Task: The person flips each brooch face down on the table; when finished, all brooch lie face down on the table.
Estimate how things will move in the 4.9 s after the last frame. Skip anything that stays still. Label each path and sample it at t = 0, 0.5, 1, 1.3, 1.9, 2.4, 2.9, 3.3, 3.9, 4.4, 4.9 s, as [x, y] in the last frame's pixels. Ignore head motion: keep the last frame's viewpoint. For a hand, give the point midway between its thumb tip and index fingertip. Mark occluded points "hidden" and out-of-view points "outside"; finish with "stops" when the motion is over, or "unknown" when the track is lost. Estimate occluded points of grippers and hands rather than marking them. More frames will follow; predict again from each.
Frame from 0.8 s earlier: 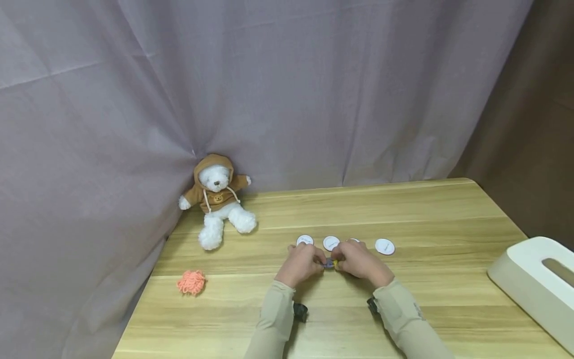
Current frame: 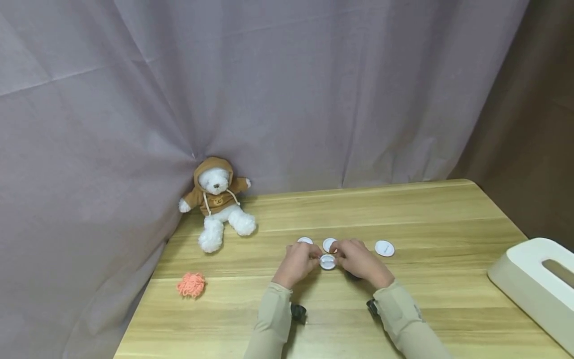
left hand: [331, 259] [332, 262] [330, 266] [329, 267] [333, 261] [343, 255] [356, 266] [355, 274] [354, 269] stops
right hand: [342, 256] [343, 260] [341, 264] [342, 266] [341, 258] [351, 256] [363, 270] [368, 276] [365, 268] stops

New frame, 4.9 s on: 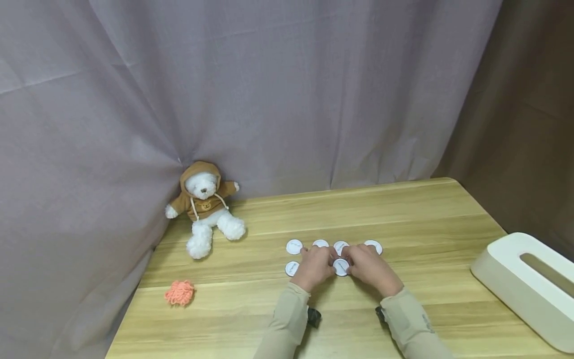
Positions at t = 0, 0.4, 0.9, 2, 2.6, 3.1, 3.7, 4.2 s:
left hand: [342, 266] [341, 268] [345, 264] [370, 270] [370, 273] [370, 267] [366, 267] [365, 266]
right hand: [357, 265] [357, 268] [355, 261] [383, 271] [379, 271] [379, 264] stops

